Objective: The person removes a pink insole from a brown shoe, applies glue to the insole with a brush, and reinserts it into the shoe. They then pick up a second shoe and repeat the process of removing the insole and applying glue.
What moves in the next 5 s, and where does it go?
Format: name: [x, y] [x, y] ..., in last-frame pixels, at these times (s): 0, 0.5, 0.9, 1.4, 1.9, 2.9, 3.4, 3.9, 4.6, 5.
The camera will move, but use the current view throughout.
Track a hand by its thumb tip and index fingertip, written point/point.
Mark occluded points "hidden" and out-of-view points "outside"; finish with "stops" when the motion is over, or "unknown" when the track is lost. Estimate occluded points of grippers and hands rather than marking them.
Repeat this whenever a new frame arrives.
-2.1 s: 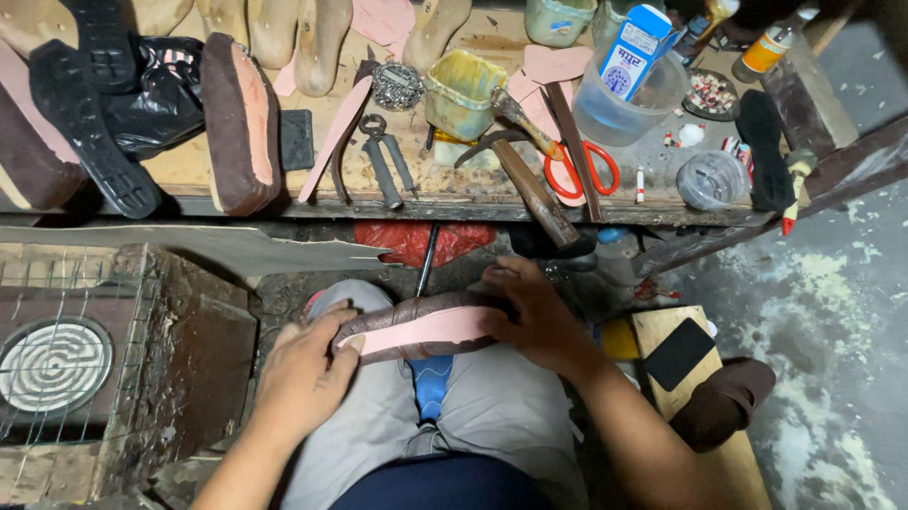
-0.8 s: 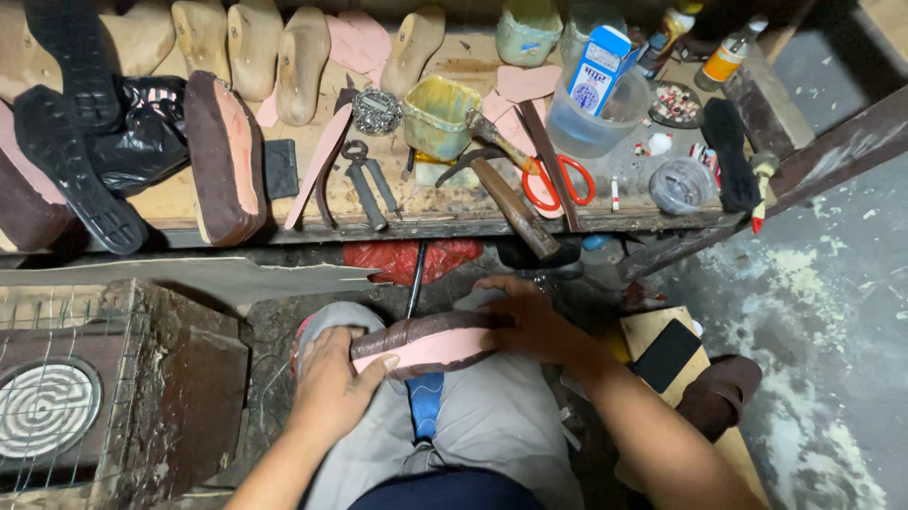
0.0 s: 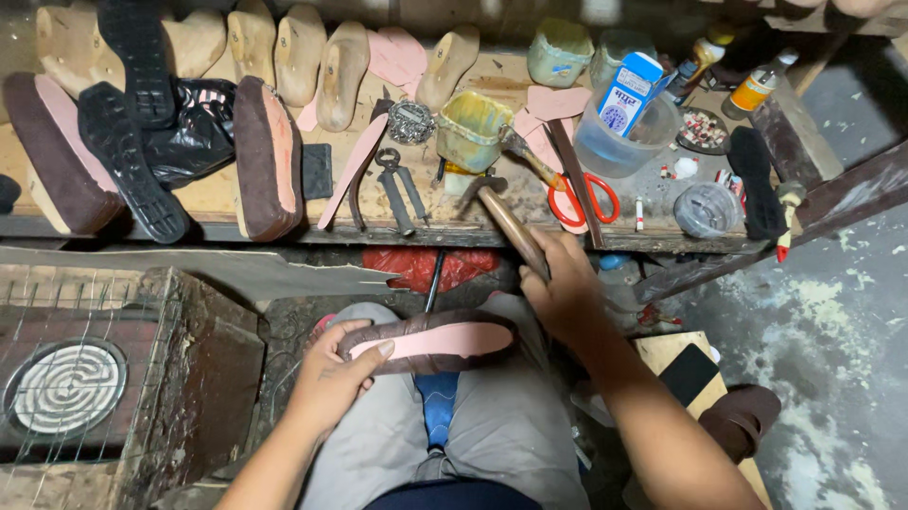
brown strapped shoe on a wooden last: [426, 343] [426, 335] [430, 333] [437, 331] [435, 330] [457, 335] [452, 331] [438, 313] [359, 364] [368, 359]
hammer with wooden handle: [511, 229] [477, 360] [483, 341] [439, 365] [420, 354] [557, 342] [531, 369] [536, 251] [514, 204] [501, 204]
left hand: [388, 348]/[377, 328] [391, 332]/[382, 326] [393, 334]/[382, 323] [385, 326]/[384, 318] [401, 364]/[390, 319] [422, 369]/[458, 312] [424, 373]/[460, 308] [409, 360]/[413, 281] [312, 361]/[392, 356] [321, 364]/[407, 374]
right hand: [530, 274]/[537, 234] [496, 393]/[500, 364] [494, 385]/[501, 368] [457, 400]/[469, 384] [436, 390]/[446, 375] [560, 386]/[570, 333] [538, 403]/[542, 356] [548, 301]/[553, 251] [520, 235]/[534, 198] [407, 377]/[395, 317]

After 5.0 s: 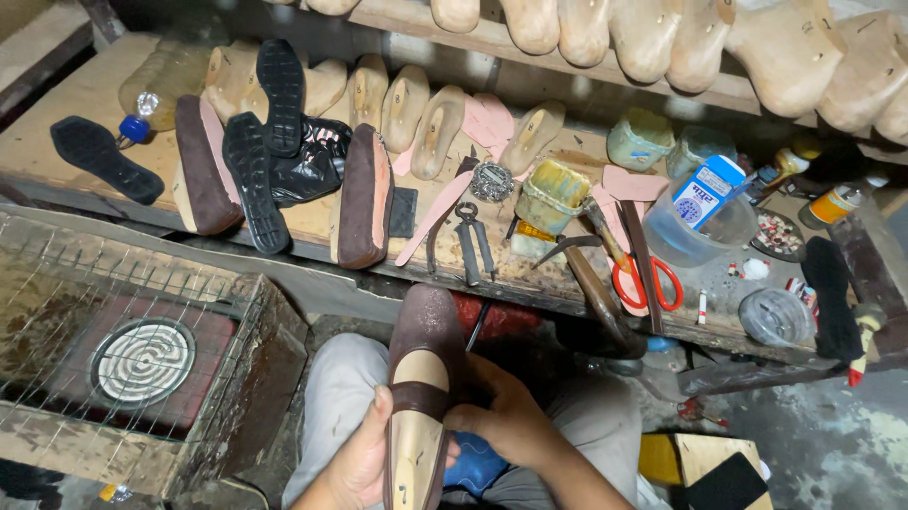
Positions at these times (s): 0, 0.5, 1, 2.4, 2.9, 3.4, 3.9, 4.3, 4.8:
brown strapped shoe on a wooden last: [421, 397] [402, 341] [437, 72] [391, 2] stops
brown suede shoe with pink underside: [206, 166] [206, 166] [206, 166] [205, 160] [164, 150] [306, 249] [380, 308] [401, 312] [383, 323]
pink insole strip: [220, 150] [220, 150] [220, 150] [217, 148] [163, 138] [306, 246] [375, 299] [404, 306] [379, 319]
glue brush: [607, 238] [607, 238] [607, 238] [607, 238] [607, 238] [607, 238] [611, 237] [600, 223] [645, 204]
left hand: [372, 390]/[446, 417] [377, 349]/[405, 336] [379, 349]/[392, 343] [257, 195]/[181, 196] [168, 179]/[168, 181] [272, 339]/[281, 297] [327, 381]/[370, 349] [356, 391]/[363, 345] [336, 406]/[363, 367]
right hand: [451, 421]/[447, 359] [432, 435]/[429, 377] [467, 168]/[460, 146] [480, 383]/[475, 373] [477, 398]/[475, 389] [458, 389]/[451, 374] [599, 263]/[588, 266] [616, 207]/[594, 205] [615, 203]/[618, 196]

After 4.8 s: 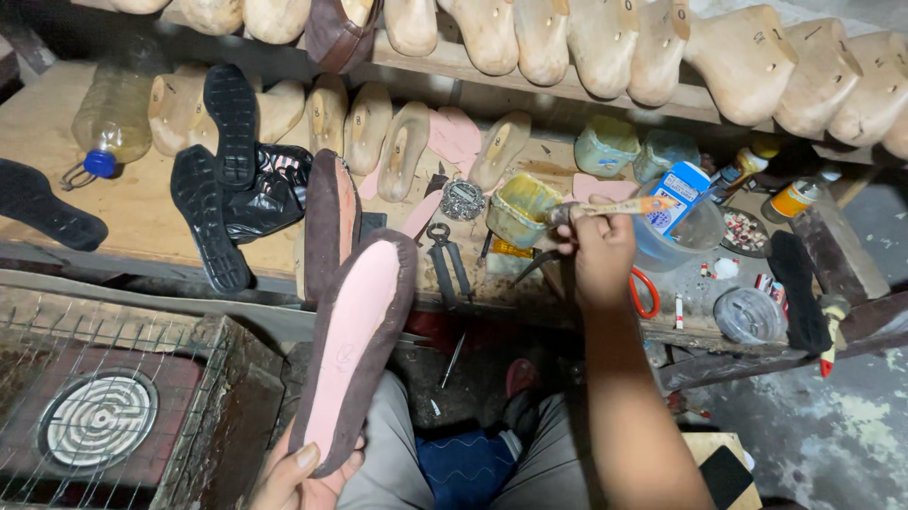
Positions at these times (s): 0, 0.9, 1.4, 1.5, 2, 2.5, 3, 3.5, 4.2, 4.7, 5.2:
brown suede shoe with pink underside: [355, 351] [349, 350] [338, 351] [335, 347] [291, 334] [211, 329] [238, 384] [303, 385] [353, 391] [325, 386] [312, 381]
pink insole strip: [350, 347] [371, 345] [353, 353] [352, 357] [362, 462] [442, 226] [421, 218] stops
glue brush: [610, 210] [435, 275] [458, 313] [461, 342] [471, 462] [548, 240] [558, 211] [552, 222] stops
brown leather strap: [404, 259] [404, 259] [404, 259] [404, 259] [404, 259] [404, 259] [404, 259] [404, 259] [404, 259] [417, 247] [484, 281]
left hand: [311, 443]/[338, 396] [343, 452]/[322, 375] [331, 436]/[316, 368] [327, 435]/[312, 366] [267, 410]/[275, 355] [210, 426]/[223, 362] [299, 458]/[300, 381] [330, 450]/[326, 385] [358, 453]/[359, 385] [359, 444]/[332, 372] [344, 431]/[343, 370]
right hand: [582, 209]/[584, 201] [426, 300]/[407, 259] [428, 338]/[431, 335] [432, 350]/[445, 354] [467, 471]/[463, 464] [529, 228]/[526, 227] [538, 227]/[554, 217] [540, 244]/[564, 223] [521, 292]/[521, 282] [417, 249]/[416, 246] [520, 298]/[494, 271]

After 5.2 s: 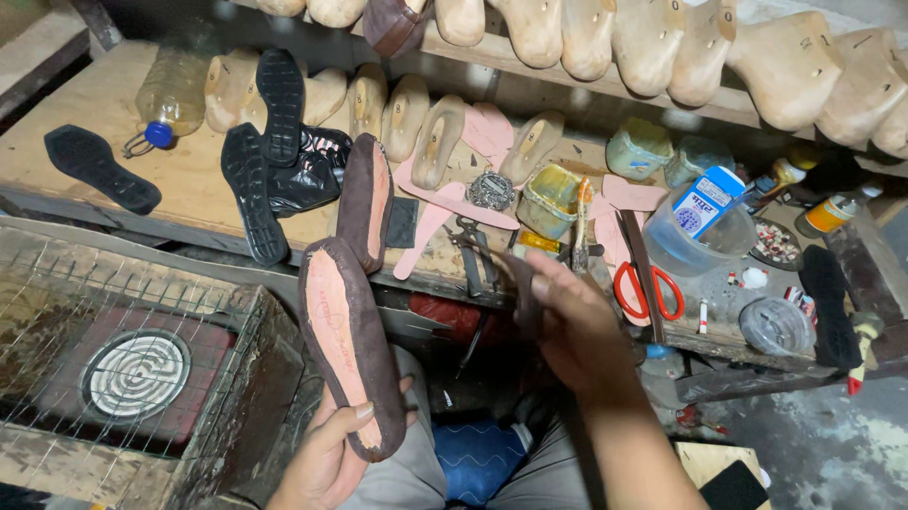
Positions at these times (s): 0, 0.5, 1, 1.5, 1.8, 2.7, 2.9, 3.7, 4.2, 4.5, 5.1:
brown suede shoe with pink underside: [350, 348] [358, 356] [368, 355] [369, 442] [354, 455] [360, 454] [363, 444] [344, 376] stops
brown leather strap: [514, 272] [461, 276] [443, 345] [443, 341] [416, 364] [381, 416] [420, 391] [434, 360] [424, 372] [416, 380] [405, 381]
left hand: [366, 408]/[368, 351] [369, 400]/[365, 347] [389, 403]/[375, 342] [385, 463]/[374, 391] [356, 443]/[360, 394] [359, 455]/[351, 417] [379, 481]/[338, 401] [369, 416]/[308, 364] [370, 418]/[302, 363] [362, 426]/[303, 364] [356, 429]/[322, 358]
right hand: [546, 293]/[522, 265] [455, 374]/[454, 359] [416, 379]/[411, 367] [406, 389]/[404, 379] [377, 411]/[374, 392] [410, 398]/[392, 406] [450, 375]/[433, 379] [462, 362]/[442, 344] [423, 381]/[414, 367] [402, 392]/[391, 395] [391, 396]/[381, 400]

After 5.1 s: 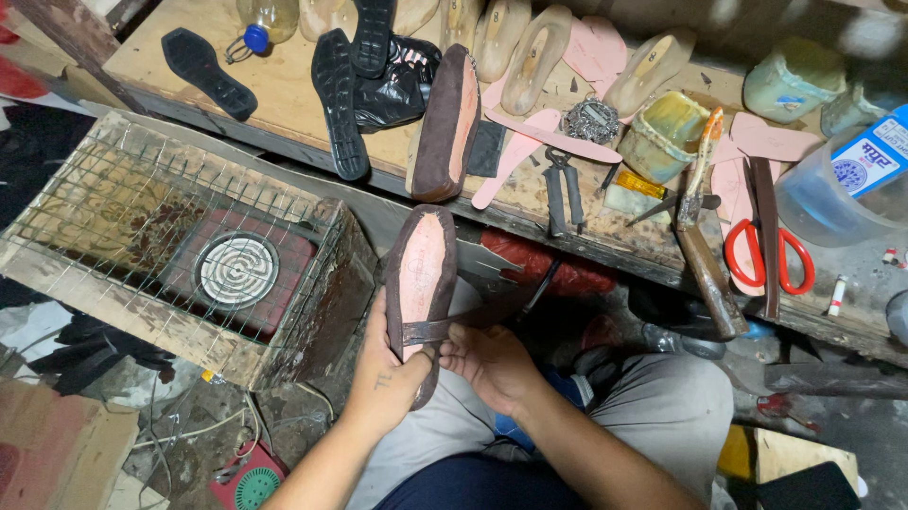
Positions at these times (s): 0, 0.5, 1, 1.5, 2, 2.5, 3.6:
left hand: [424, 353]/[398, 281] [423, 355]/[399, 282] [418, 353]/[396, 283] [420, 357]/[396, 284] [420, 359]/[398, 283] [424, 346]/[399, 282] [412, 324]/[402, 281]
right hand: [459, 329]/[449, 331] [454, 329]/[447, 331] [457, 327]/[445, 327] [459, 328]/[447, 329] [459, 328]/[446, 329] [457, 328]/[444, 332] [463, 309]/[452, 306]

